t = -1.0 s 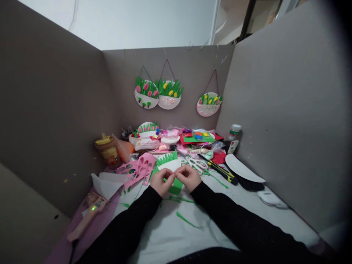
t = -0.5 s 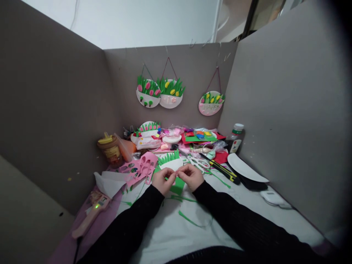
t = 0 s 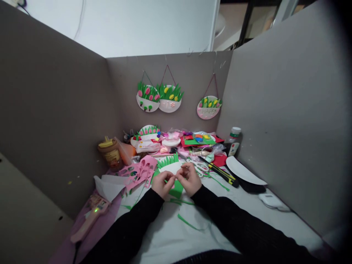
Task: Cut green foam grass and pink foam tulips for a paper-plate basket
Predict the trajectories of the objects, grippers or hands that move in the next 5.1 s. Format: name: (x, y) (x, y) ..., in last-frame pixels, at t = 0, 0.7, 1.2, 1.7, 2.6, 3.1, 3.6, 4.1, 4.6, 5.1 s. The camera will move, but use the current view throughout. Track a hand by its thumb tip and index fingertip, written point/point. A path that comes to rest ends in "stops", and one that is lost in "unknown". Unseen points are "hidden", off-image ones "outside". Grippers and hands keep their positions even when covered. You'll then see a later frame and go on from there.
white-handled scissors: (197, 166) (197, 166) (197, 166) (197, 166) (197, 166) (197, 166) (193, 167) (189, 167) (174, 182) (175, 182)
small pink foam tulip piece: (175, 176) (175, 177) (175, 177) (174, 177) (174, 177) (174, 178) (171, 177) (168, 174) (162, 169) (160, 168)
left hand: (175, 178)/(175, 181) (175, 176)/(173, 180) (175, 176)/(174, 179) (173, 176)/(172, 180) (173, 176)/(172, 178) (173, 174)/(170, 177) (173, 174)/(170, 176) (169, 174)/(167, 174) (164, 168)/(163, 172) (162, 168)/(161, 172)
right hand: (177, 176)/(182, 169) (178, 174)/(178, 179) (177, 175)/(178, 178) (176, 177)/(178, 181) (175, 176)/(179, 180) (177, 176)/(178, 180) (196, 171)/(200, 167) (185, 173)/(190, 173) (179, 192)/(173, 191) (177, 194)/(174, 193)

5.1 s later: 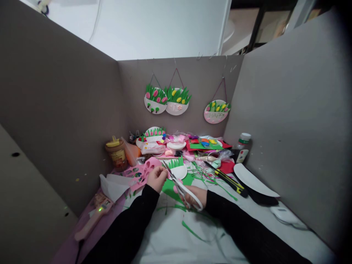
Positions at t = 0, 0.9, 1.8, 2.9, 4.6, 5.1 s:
white-handled scissors: (181, 186) (182, 187) (183, 187) (184, 187) (203, 169) (206, 171)
small pink foam tulip piece: (166, 170) (165, 170) (166, 171) (167, 173) (175, 180) hidden
left hand: (167, 170)/(166, 174) (168, 171)/(166, 175) (168, 172)/(166, 176) (168, 173)/(166, 177) (176, 181)/(170, 178) (174, 186)/(174, 183)
right hand: (182, 199)/(178, 197) (186, 200)/(178, 195) (184, 200)/(181, 198) (186, 203)/(184, 200) (205, 172)/(206, 173) (183, 176)/(185, 178)

